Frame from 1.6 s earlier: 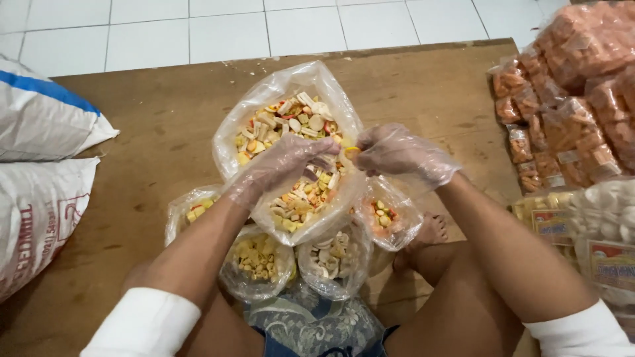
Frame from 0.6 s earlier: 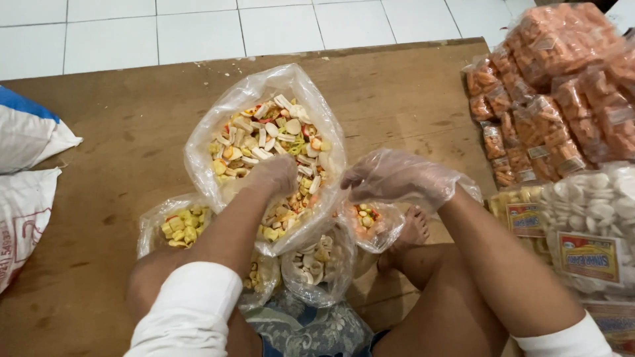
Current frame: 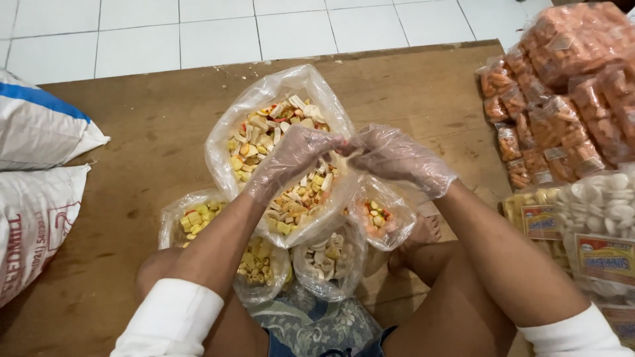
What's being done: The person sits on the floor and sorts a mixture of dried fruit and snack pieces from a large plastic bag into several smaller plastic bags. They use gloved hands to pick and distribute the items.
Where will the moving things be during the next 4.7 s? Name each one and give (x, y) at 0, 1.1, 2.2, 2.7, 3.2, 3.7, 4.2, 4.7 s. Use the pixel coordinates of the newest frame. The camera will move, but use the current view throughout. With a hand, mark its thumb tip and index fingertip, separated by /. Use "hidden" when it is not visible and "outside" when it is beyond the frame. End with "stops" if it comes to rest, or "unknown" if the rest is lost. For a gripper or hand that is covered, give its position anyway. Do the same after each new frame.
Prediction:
left hand: (344, 144)/(342, 152) (338, 156)/(339, 149) (273, 131)/(271, 138) (242, 168)/(241, 175) (239, 169)/(241, 178) (237, 182)/(239, 190) (251, 180)/(251, 183) (238, 188)/(242, 199)
right hand: (347, 172)/(339, 166) (374, 186)/(374, 184) (365, 182)/(360, 178) (351, 187)/(351, 182) (339, 193)/(334, 187) (322, 195)/(320, 187) (305, 189)/(300, 185) (317, 188)/(311, 193)

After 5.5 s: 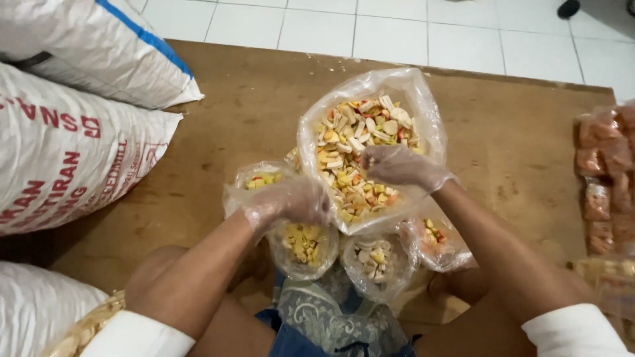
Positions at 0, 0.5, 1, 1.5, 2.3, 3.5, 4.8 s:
left hand: (330, 224)/(324, 217) (335, 186)/(313, 177) (308, 227)/(299, 220) (333, 177)/(310, 168) (309, 209)/(301, 206) (352, 181)/(332, 169) (325, 171)/(324, 166)
right hand: (368, 179)/(365, 173) (332, 166)/(333, 168) (341, 189)/(339, 185) (336, 165)/(332, 164) (372, 180)/(369, 187) (348, 166)/(343, 157) (337, 169)/(338, 177)

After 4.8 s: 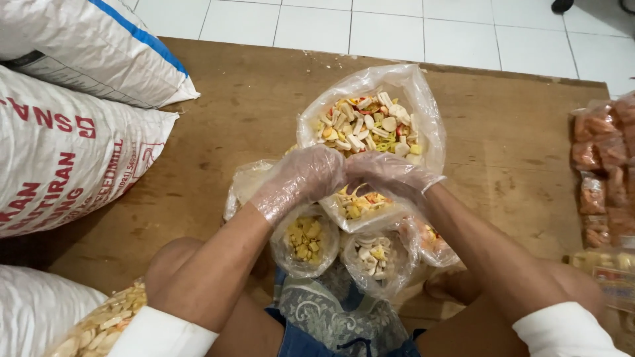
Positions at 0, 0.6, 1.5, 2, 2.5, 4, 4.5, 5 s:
left hand: (325, 172)/(324, 167) (305, 208)/(303, 203) (315, 223)/(305, 205) (321, 211)/(309, 211) (311, 201)/(303, 194) (330, 211)/(314, 206) (323, 197)/(319, 194) (339, 198)/(333, 202)
right hand: (338, 170)/(338, 178) (343, 199)/(336, 195) (344, 217)/(334, 207) (340, 210)/(339, 214) (352, 206)/(345, 202) (337, 169)/(337, 171) (365, 187)/(365, 187) (361, 185)/(363, 185)

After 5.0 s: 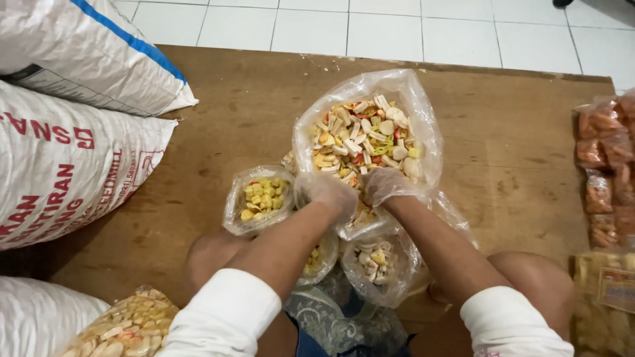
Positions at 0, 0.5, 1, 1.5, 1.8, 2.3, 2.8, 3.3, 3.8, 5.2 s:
round white cracker: hidden hidden (374, 187) (395, 196) (400, 272) hidden hidden hidden hidden hidden
round white cracker: hidden hidden hidden hidden hidden hidden (390, 186) (416, 236) hidden hidden
left hand: (335, 206)/(330, 210) (349, 186)/(350, 185) (367, 181)/(366, 181) (398, 171)/(382, 174) (355, 192)/(337, 191) (322, 196)/(324, 193) (378, 190)/(383, 181) (363, 182)/(360, 185) (342, 195)/(344, 201) (377, 191)/(384, 174)
right hand: (359, 192)/(360, 192) (370, 184)/(365, 179) (401, 217)/(397, 203) (408, 208)/(403, 210) (407, 245)/(401, 230) (407, 228)/(404, 207) (402, 210)/(402, 186) (416, 226)/(402, 217) (408, 220)/(400, 196) (414, 235)/(404, 223)

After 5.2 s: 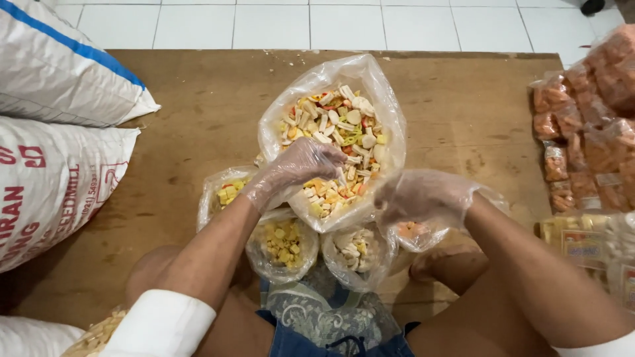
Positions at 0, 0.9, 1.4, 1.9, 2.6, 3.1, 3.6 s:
left hand: (343, 177)/(349, 160) (311, 201)/(309, 206) (315, 190)/(317, 199) (329, 192)/(326, 191) (334, 182)/(333, 164) (334, 183)/(329, 162) (292, 165)/(285, 167)
right hand: (380, 216)/(371, 206) (368, 206)/(365, 192) (355, 212)/(353, 199) (348, 201)/(349, 189) (349, 198)/(349, 200) (332, 194)/(326, 175) (358, 210)/(347, 207)

